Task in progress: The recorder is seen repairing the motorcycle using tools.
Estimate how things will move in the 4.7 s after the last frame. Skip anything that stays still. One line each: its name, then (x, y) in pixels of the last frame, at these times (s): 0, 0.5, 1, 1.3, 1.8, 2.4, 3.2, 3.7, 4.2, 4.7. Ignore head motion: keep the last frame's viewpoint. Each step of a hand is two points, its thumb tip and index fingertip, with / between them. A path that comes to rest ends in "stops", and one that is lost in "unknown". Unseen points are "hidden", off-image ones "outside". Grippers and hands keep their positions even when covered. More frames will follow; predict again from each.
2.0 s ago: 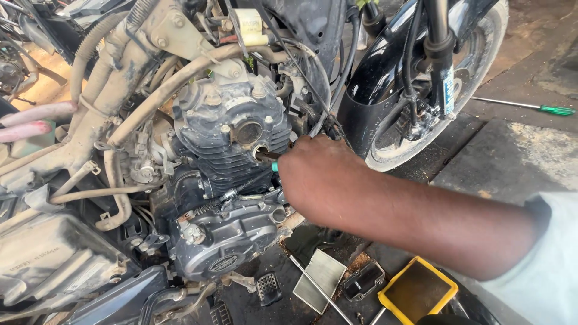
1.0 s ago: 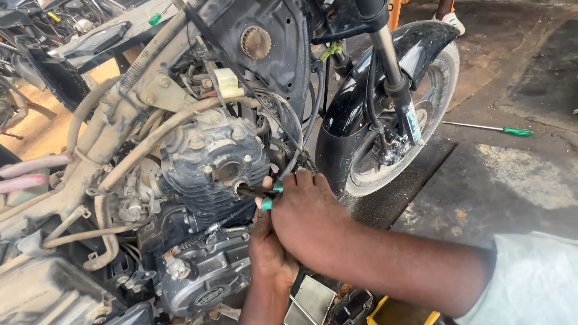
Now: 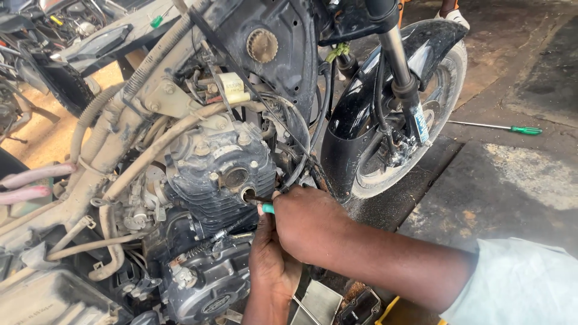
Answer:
green-handled pliers: (270, 206) (276, 202) (274, 201) (273, 202) (272, 204) (303, 202) (272, 196) (273, 195) (274, 196) (282, 196)
left hand: (263, 214)/(280, 200) (305, 239)/(303, 222) (296, 237)/(302, 227) (299, 239)/(304, 230) (292, 235)/(301, 222) (310, 228)/(320, 232) (318, 235)/(306, 216) (323, 238)/(305, 216) (327, 234)/(309, 213) (267, 214)/(294, 196)
right hand: (287, 229)/(294, 221) (302, 237)/(304, 201) (296, 241)/(300, 205) (298, 244)/(303, 215) (299, 238)/(307, 217) (338, 242)/(332, 211) (303, 227)/(304, 201) (301, 235)/(303, 213) (298, 230)/(304, 213) (284, 227)/(304, 212)

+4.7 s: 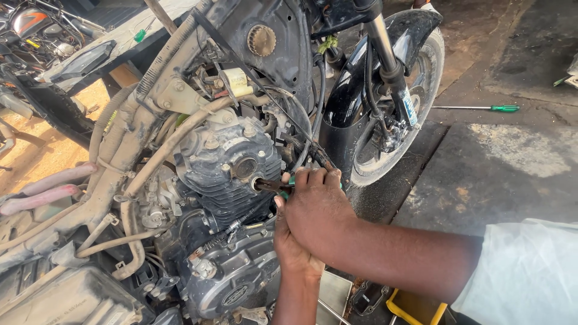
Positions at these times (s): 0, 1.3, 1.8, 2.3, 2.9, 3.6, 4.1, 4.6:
green-handled pliers: (286, 188) (281, 186) (286, 182) (284, 182) (290, 184) (289, 184) (281, 191) (421, 193)
left hand: (274, 207)/(298, 188) (279, 206)/(293, 189) (275, 196)/(294, 176) (272, 200)/(297, 177) (283, 197)/(289, 174) (287, 202)/(294, 180) (298, 204)/(287, 174) (365, 221)/(358, 199)
right hand: (291, 216)/(309, 201) (307, 212)/(305, 190) (301, 211)/(304, 188) (294, 209)/(304, 184) (299, 212)/(303, 181) (298, 208)/(281, 175) (309, 203)/(298, 170) (410, 203)/(404, 212)

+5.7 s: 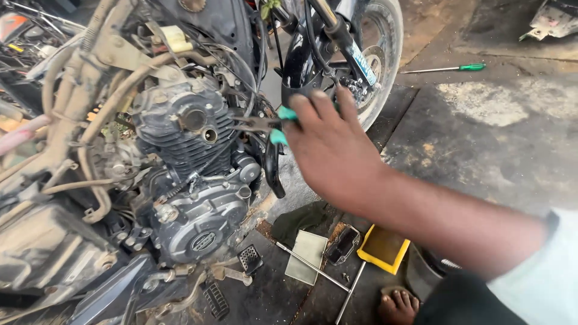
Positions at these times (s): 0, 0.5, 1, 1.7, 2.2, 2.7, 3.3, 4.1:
green-handled pliers: (282, 125) (245, 137) (238, 134) (231, 152) (213, 151) (229, 150) (225, 144) (220, 149)
right hand: (304, 152)/(290, 127) (281, 165)/(276, 136) (263, 161)/(259, 134) (260, 175)/(255, 149) (239, 168)/(240, 150) (259, 163)/(254, 140) (240, 162)/(229, 126) (253, 164)/(225, 137)

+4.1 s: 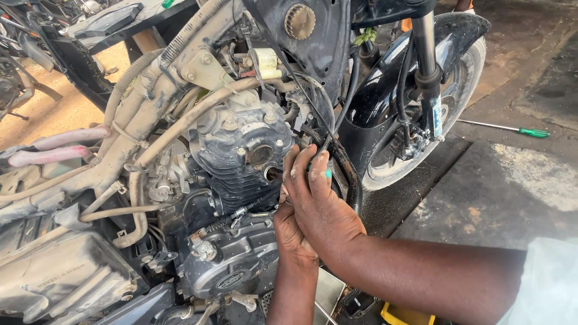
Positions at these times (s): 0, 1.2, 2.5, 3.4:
green-handled pliers: (296, 176) (318, 185) (326, 182) (315, 175)
left hand: (301, 193)/(293, 152) (298, 193)/(317, 182) (302, 177)/(321, 174) (305, 179)/(323, 171)
right hand: (330, 201)/(305, 165) (325, 194)/(326, 197) (319, 179)/(323, 194) (309, 182)/(326, 194)

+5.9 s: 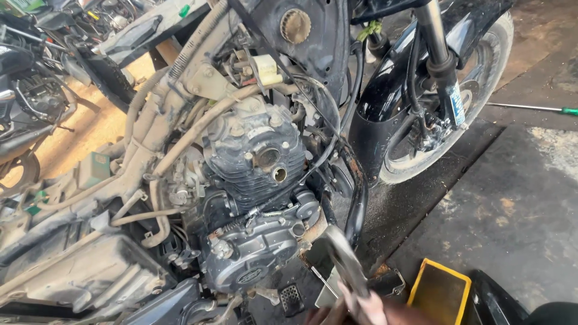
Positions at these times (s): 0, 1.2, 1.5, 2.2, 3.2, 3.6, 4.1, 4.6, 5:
pink-handled pliers: (363, 300) (307, 198) (305, 198) (292, 200) (302, 198) (325, 200) (321, 189) (316, 190) (312, 191)
left hand: (370, 280)/(367, 272) (292, 198)/(308, 185) (288, 196)/(298, 183) (267, 209)/(300, 181) (295, 204)/(315, 183) (320, 205)/(334, 185) (314, 201)/(321, 181) (305, 203)/(316, 182) (299, 199)/(315, 179)
right hand: (356, 303)/(344, 285) (338, 237)/(308, 189) (337, 241)/(324, 195) (322, 230)/(298, 193) (340, 227)/(339, 207) (366, 223)/(357, 203) (353, 221)/(338, 182) (336, 226)/(320, 188) (335, 223)/(321, 185)

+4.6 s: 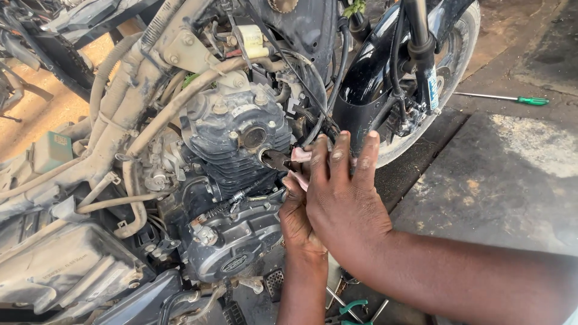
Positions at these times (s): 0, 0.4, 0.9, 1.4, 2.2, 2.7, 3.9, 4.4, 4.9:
green-handled pliers: (350, 310) (350, 310) (350, 310) (350, 310) (350, 310) (350, 310) (342, 314) (389, 261) (442, 161)
pink-handled pliers: (301, 167) (294, 169) (295, 169) (313, 174) (310, 165) (304, 173) (280, 275) (287, 287) (287, 287)
left hand: (287, 183)/(299, 159) (281, 178)/(298, 156) (293, 175)/(295, 150) (298, 173)/(306, 159) (291, 171)/(304, 151) (297, 176)/(303, 151) outside outside (366, 231)/(370, 227)
right hand: (323, 208)/(305, 166) (322, 204)/(306, 162) (338, 174)/(317, 148) (310, 179)/(338, 196) (324, 183)/(339, 156) (313, 190)/(337, 196) (345, 301)/(341, 289) (391, 256)/(393, 258) (479, 186)/(454, 170)

